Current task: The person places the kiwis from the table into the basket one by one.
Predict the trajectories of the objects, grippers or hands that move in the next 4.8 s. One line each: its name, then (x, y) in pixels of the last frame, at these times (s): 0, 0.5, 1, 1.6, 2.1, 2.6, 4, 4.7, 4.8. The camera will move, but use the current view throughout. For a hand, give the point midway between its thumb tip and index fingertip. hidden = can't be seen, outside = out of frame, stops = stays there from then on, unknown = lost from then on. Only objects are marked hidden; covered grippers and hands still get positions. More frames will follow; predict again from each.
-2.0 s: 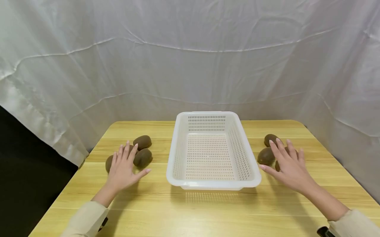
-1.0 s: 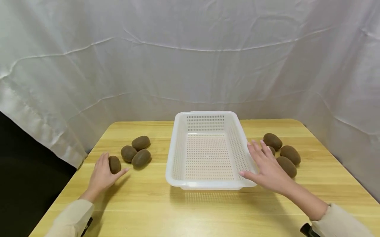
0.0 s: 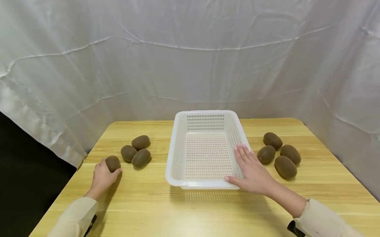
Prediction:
brown kiwi: (113, 164) (110, 163) (111, 158) (124, 152) (136, 149) (147, 147) (186, 151) (192, 171) (192, 173)
left hand: (113, 165) (110, 166) (111, 160) (123, 153) (133, 150) (145, 148) (184, 151) (197, 162) (193, 156)

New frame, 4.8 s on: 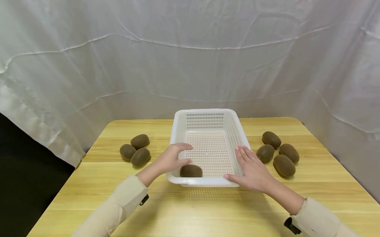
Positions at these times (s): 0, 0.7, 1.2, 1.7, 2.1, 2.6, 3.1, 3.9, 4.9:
greenish-brown kiwi: (141, 157) (141, 157) (141, 157) (141, 157) (142, 157) (143, 159) (142, 153) (147, 146) (174, 141)
left hand: (193, 155) (154, 151) (141, 154) (141, 157) (141, 158) (143, 159) (141, 155) (146, 148) (173, 143)

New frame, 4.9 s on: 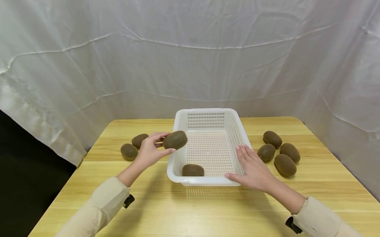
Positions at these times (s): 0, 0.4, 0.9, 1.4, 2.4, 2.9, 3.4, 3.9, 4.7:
greenish-brown kiwi: (175, 140) (188, 143) (195, 151) (193, 157) (197, 158) stops
left hand: (174, 142) (187, 144) (196, 151) (196, 149) (157, 140) (144, 146) (135, 149) (133, 150) (125, 152)

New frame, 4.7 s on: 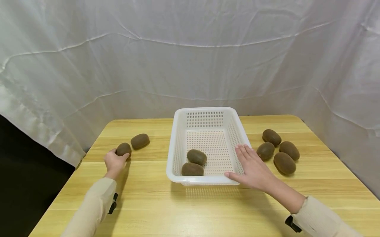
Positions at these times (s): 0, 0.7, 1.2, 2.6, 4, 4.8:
brown kiwi: (124, 151) (119, 145) (121, 141) (169, 139) (220, 165) (220, 165)
left hand: (124, 153) (118, 145) (120, 141) (167, 140) (207, 160) (164, 142)

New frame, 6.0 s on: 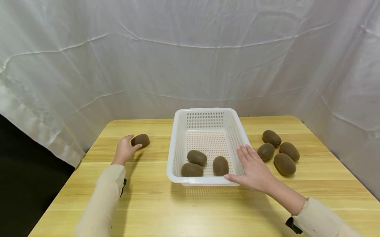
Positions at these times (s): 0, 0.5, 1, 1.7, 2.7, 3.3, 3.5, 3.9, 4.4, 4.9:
brown kiwi: (141, 141) (141, 141) (140, 141) (142, 146) (155, 137) (170, 129) (177, 129) (190, 135) (194, 140) (198, 131)
left hand: (138, 139) (138, 141) (138, 143) (140, 145) (152, 137) (166, 130) (174, 130) (187, 135) (194, 139) (197, 137)

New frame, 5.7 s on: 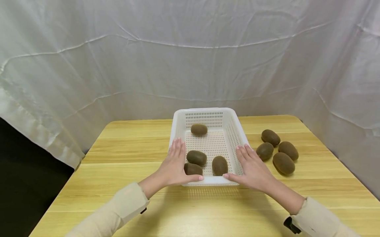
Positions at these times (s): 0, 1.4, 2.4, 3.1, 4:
large brown kiwi: (283, 163) (283, 163) (283, 164) (276, 150) (246, 137)

